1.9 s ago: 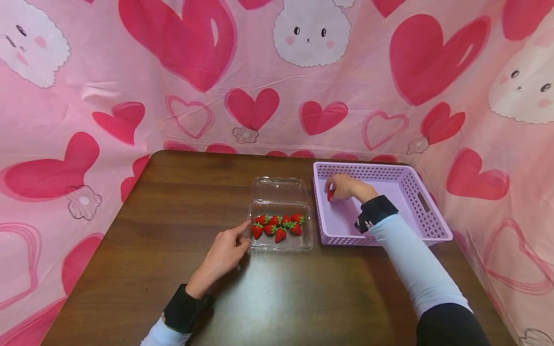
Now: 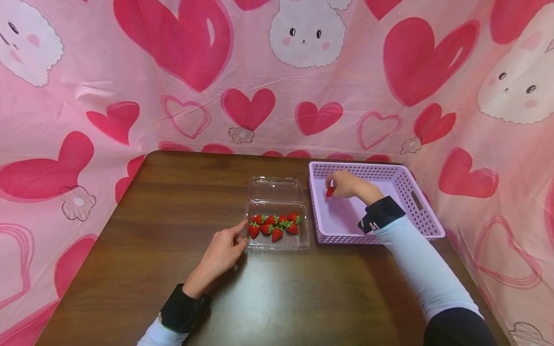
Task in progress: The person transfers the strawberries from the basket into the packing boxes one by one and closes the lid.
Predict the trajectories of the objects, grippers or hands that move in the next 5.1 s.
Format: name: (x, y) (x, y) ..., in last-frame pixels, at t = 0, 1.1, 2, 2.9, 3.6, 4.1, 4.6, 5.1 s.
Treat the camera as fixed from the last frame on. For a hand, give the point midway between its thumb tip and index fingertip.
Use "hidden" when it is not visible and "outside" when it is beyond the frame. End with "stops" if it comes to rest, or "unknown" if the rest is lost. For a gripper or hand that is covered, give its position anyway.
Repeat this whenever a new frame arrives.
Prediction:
red strawberry: (330, 191) (327, 193) (323, 195) (311, 198) (301, 211) (293, 221) (290, 229) (288, 234)
right hand: (330, 194) (327, 196) (324, 198) (311, 202) (299, 216) (292, 224) (286, 232) (287, 239)

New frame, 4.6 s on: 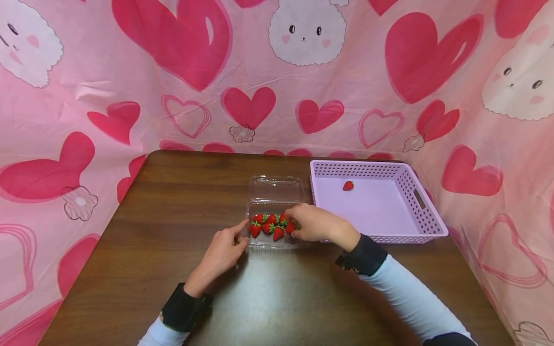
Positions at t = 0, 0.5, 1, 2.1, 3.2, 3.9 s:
right hand: (287, 231) (288, 238) (288, 241) (285, 232) (301, 210) (316, 198)

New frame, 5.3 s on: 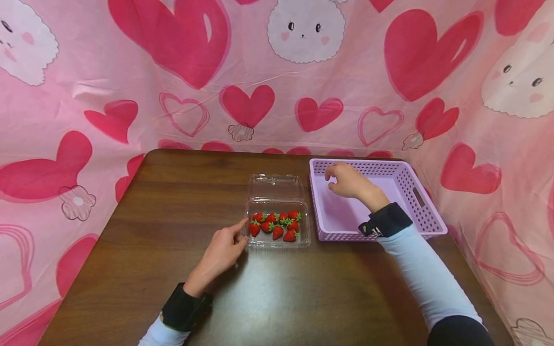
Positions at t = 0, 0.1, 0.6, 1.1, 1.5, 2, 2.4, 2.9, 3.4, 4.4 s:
right hand: (330, 183) (331, 182) (334, 181) (340, 180) (343, 179) (344, 181) (348, 186) (347, 187) (345, 186) (339, 187)

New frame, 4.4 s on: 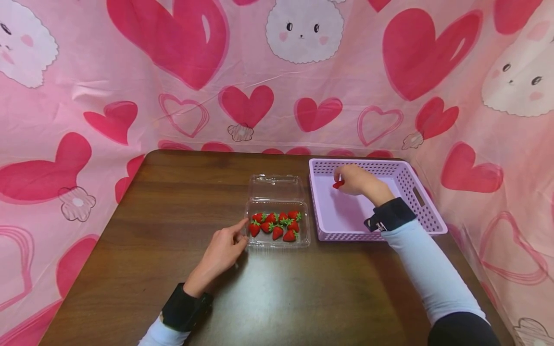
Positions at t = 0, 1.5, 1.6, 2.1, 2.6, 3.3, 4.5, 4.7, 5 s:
red strawberry: (338, 184) (319, 192) (317, 193) (305, 200) (291, 213) (271, 230) (261, 236) (254, 241) (254, 241)
right hand: (339, 187) (320, 195) (318, 197) (306, 203) (291, 215) (271, 234) (262, 238) (266, 224) (278, 209)

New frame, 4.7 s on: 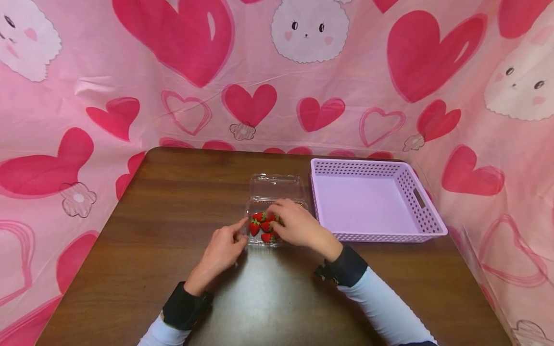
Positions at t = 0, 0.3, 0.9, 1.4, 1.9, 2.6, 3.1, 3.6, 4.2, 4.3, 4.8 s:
clear plastic clamshell box: (278, 220) (276, 221) (268, 224) stops
left hand: (246, 229) (244, 229) (236, 233) (230, 216) (237, 207) (234, 202) (234, 202) (229, 203) (231, 214) (230, 217) (231, 225)
right hand: (268, 223) (280, 208) (295, 208) (298, 206) (296, 205) (295, 204) (298, 203) (301, 203) (300, 213) (300, 215) (298, 229)

